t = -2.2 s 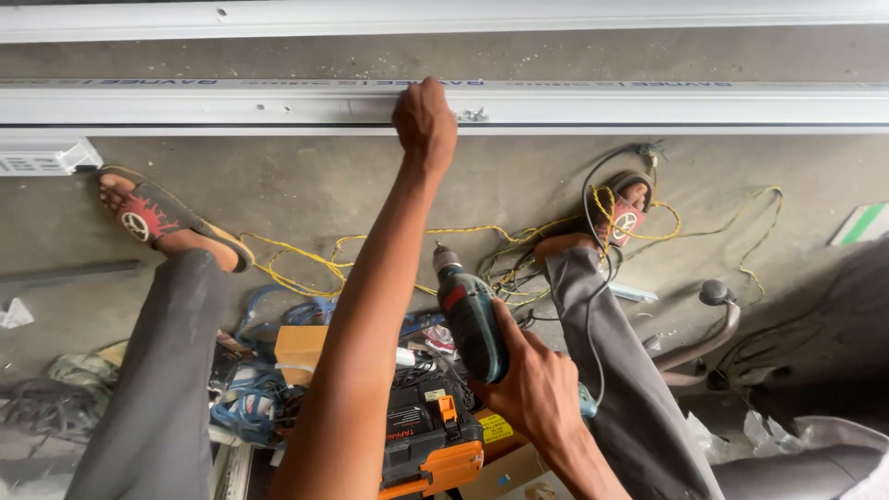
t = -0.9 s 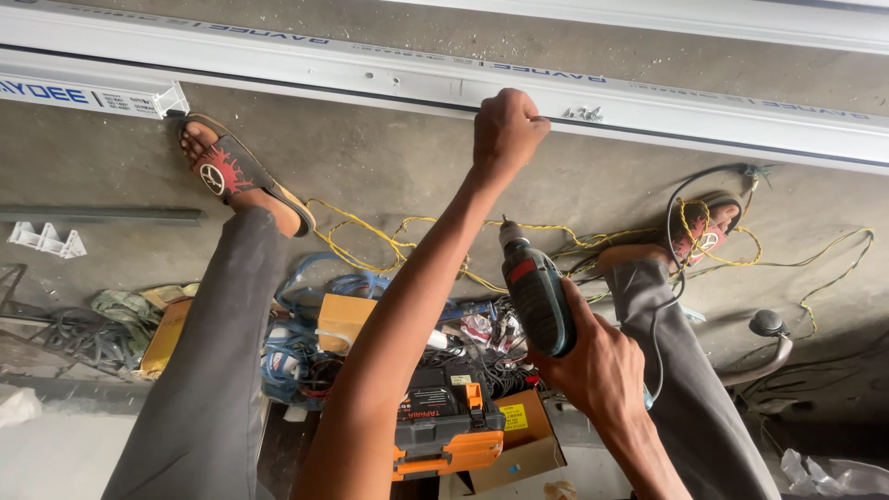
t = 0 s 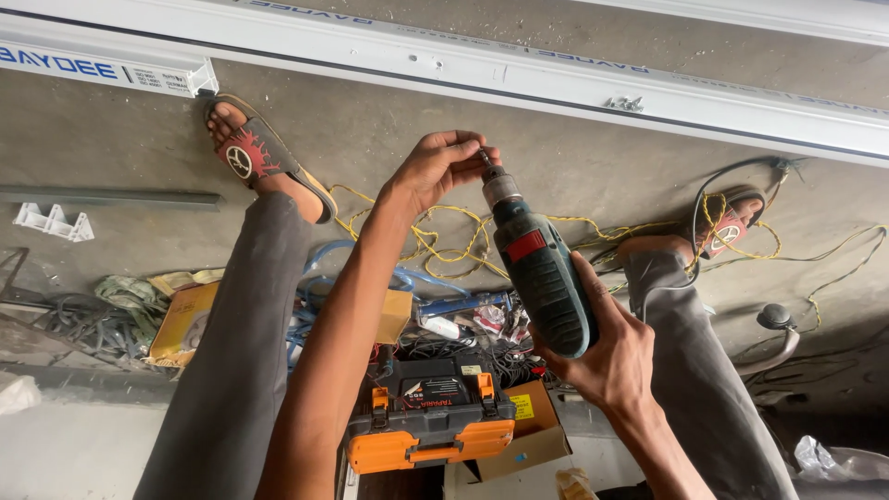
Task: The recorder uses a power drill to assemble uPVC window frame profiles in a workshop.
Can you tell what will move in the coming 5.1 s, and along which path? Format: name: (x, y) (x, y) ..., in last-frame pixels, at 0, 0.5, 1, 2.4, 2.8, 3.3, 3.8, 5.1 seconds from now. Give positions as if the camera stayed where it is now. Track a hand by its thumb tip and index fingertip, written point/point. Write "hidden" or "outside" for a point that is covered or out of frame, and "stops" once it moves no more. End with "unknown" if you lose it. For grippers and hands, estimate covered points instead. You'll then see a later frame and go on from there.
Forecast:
dark teal power drill: (542, 271) (503, 223) (477, 174) (473, 154) (470, 155) (468, 146) (468, 145) (589, 293)
small silver screw: (481, 150) (472, 109) hidden (463, 57) (448, 63) (447, 48) (443, 45) (465, 68)
left hand: (475, 143)/(483, 141) (464, 105)/(471, 108) (456, 81)/(463, 79) (473, 132)/(488, 151) (466, 124)/(482, 142) (452, 122)/(485, 144) (449, 117)/(496, 138) (560, 74)/(556, 67)
right hand: (537, 330)/(582, 247) (503, 283)/(546, 201) (470, 240)/(517, 156) (457, 206)/(492, 134) (460, 200)/(485, 122) (462, 198)/(472, 115) (470, 190)/(472, 111) (581, 354)/(616, 271)

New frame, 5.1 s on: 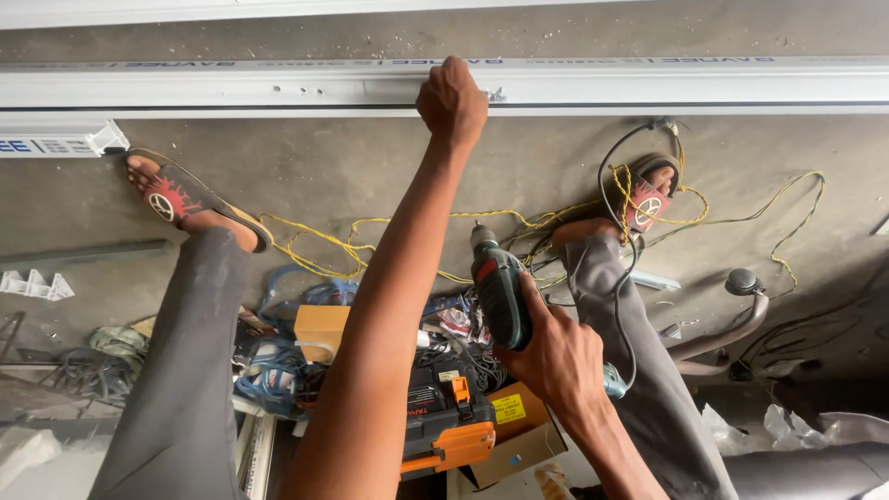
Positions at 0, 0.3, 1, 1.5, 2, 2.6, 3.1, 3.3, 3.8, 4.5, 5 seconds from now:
dark teal power drill: (500, 292) (511, 282) (451, 296) (432, 291) (432, 290) (404, 259) (375, 208) (375, 203) (391, 199) (382, 206) (379, 197)
small silver screw: hidden hidden (422, 191) (414, 176) (414, 175) (410, 147) (398, 112) (398, 113) (366, 113) (355, 118) (350, 110)
left hand: (467, 85)/(460, 80) (465, 87)/(459, 81) (409, 181)/(415, 173) (396, 174)/(404, 165) (395, 172)/(404, 164) (390, 141)/(396, 143) (374, 121)/(384, 111) (376, 122)/(386, 114) (390, 154)/(395, 157) (377, 158)/(399, 172) (376, 152)/(395, 166)
right hand: (500, 351)/(523, 267) (505, 341)/(537, 256) (459, 351)/(478, 270) (440, 346)/(457, 265) (442, 344)/(458, 262) (415, 319)/(428, 235) (376, 270)/(403, 186) (375, 266)/(403, 185) (371, 246)/(391, 178) (363, 239)/(371, 178) (357, 232)/(365, 170)

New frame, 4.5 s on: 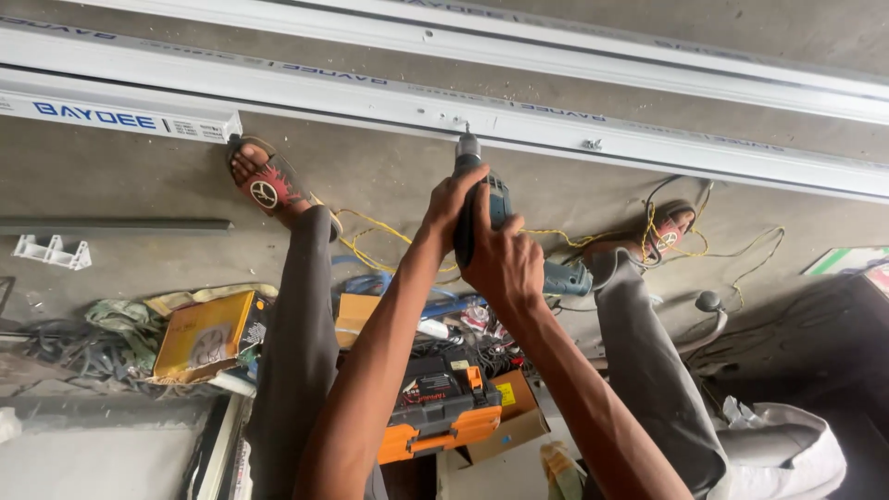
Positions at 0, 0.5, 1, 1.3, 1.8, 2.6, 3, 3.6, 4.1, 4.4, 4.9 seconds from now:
dark teal power drill: (481, 204) (480, 196) (477, 201) (482, 189) (533, 269) (578, 293) (576, 290) (554, 292) (553, 290) (551, 289) (511, 237)
small silver screw: hidden hidden hidden hidden hidden hidden (539, 145) (477, 191) (484, 200) (485, 195) (472, 140)
left hand: (480, 162)/(486, 176) (479, 156)/(485, 171) (472, 152)/(479, 169) (475, 148)/(486, 165) (475, 169)/(467, 173) (545, 124)/(541, 120) (545, 145)/(543, 141) (474, 187)/(481, 183) (483, 192)/(482, 190) (483, 185)/(484, 188) (470, 135)/(465, 139)
right hand: (466, 231)/(487, 179) (464, 224)/(485, 172) (469, 225)/(483, 166) (467, 219)/(484, 163) (536, 312)/(562, 253) (572, 333)/(595, 272) (572, 329)/(593, 270) (554, 337)/(577, 278) (552, 338)/(579, 276) (552, 335)/(577, 272) (506, 288)/(541, 224)

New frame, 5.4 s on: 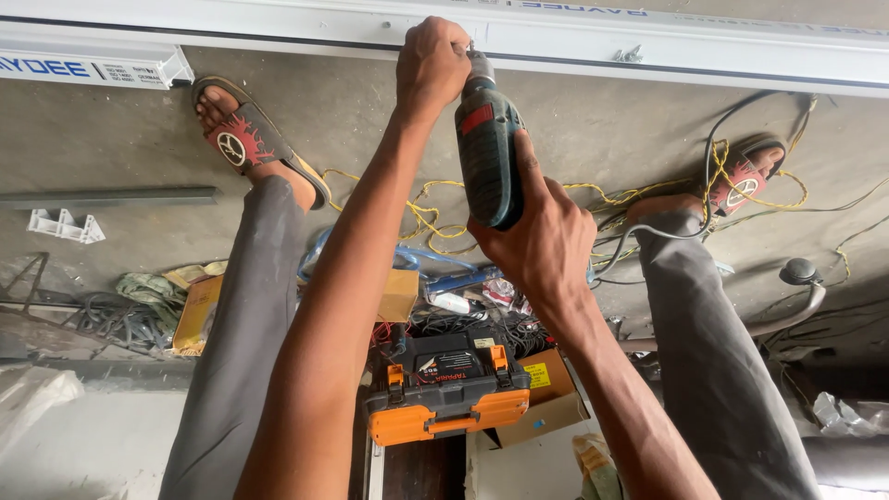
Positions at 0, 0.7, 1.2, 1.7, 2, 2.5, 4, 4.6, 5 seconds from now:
dark teal power drill: (489, 150) (485, 144) (489, 142) (493, 144) (490, 139) (488, 133) (589, 199) (670, 268) (666, 267)
small silver screw: (471, 44) (471, 38) (473, 44) (477, 45) (472, 44) (470, 42) (490, 49) stops
left hand: (457, 48)/(461, 46) (458, 36)/(465, 32) (493, 102)/(503, 122) (490, 96)/(503, 116) (485, 92)/(500, 116) (477, 87)/(497, 111) (548, 79)/(524, 85) (607, 47)/(599, 42) (607, 41)/(608, 30)
right hand: (481, 216)/(529, 127) (476, 211)/(523, 123) (472, 183)/(498, 108) (478, 183)/(494, 108) (483, 184)/(491, 101) (480, 179)/(483, 93) (577, 268)/(624, 173) (658, 333)/(696, 242) (653, 328)/(692, 239)

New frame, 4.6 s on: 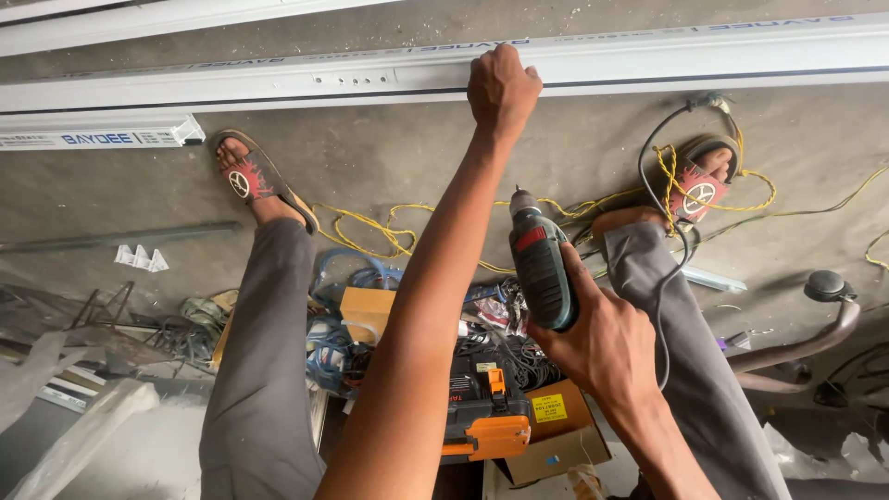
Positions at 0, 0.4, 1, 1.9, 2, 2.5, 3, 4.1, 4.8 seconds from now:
dark teal power drill: (540, 264) (543, 264) (513, 258) (486, 259) (484, 259) (443, 238) (406, 183) (424, 163) (417, 174)
small silver screw: hidden hidden hidden (460, 168) (459, 166) (445, 141) (432, 90) (380, 78) (377, 94)
left hand: (523, 69)/(513, 67) (522, 65)/(518, 55) (455, 158)/(460, 151) (448, 156)/(460, 150) (449, 155)/(461, 150) (439, 134)/(445, 136) (420, 88)/(430, 85) (422, 106)/(438, 125) (421, 140)/(445, 159)
right hand: (530, 327)/(567, 238) (533, 324)/(568, 236) (507, 310)/(539, 238) (480, 316)/(514, 240) (479, 316)/(512, 239) (445, 298)/(467, 217) (405, 239)/(430, 161) (395, 221)/(423, 142) (389, 207)/(400, 145)

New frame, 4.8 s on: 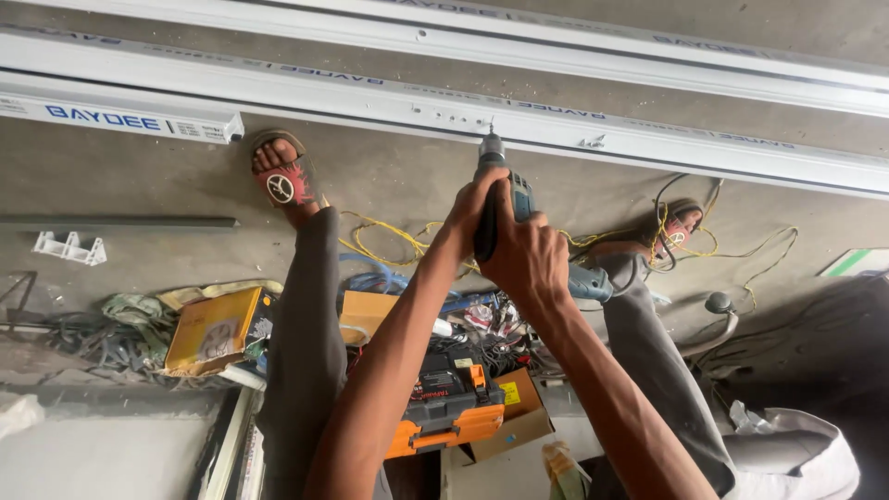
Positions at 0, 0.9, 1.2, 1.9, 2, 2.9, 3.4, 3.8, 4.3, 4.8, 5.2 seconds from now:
dark teal power drill: (500, 199) (496, 193) (493, 188) (490, 190) (486, 191) (491, 191) (489, 183) (493, 193) (582, 307) (599, 298) (590, 297)
small silver screw: (490, 126) (479, 116) (479, 115) (476, 120) (474, 123) (474, 117) (472, 111) (484, 121) (507, 124) stops
left hand: (499, 167)/(508, 184) (489, 162)/(495, 176) (485, 158)/(500, 173) (477, 156)/(489, 172) (476, 157)/(491, 173) (478, 160)/(499, 175) (472, 161)/(499, 173) (476, 155)/(495, 174) (516, 147)/(510, 147) (533, 116)/(527, 112) (539, 117)/(529, 116)
right hand: (484, 228)/(505, 175) (485, 228)/(496, 167) (483, 226)/(491, 163) (483, 224)/(487, 161) (483, 225)/(486, 161) (485, 231)/(482, 164) (486, 230)/(479, 162) (480, 230)/(493, 166) (574, 346)/(601, 285) (591, 350)/(616, 276) (582, 343)/(611, 274)

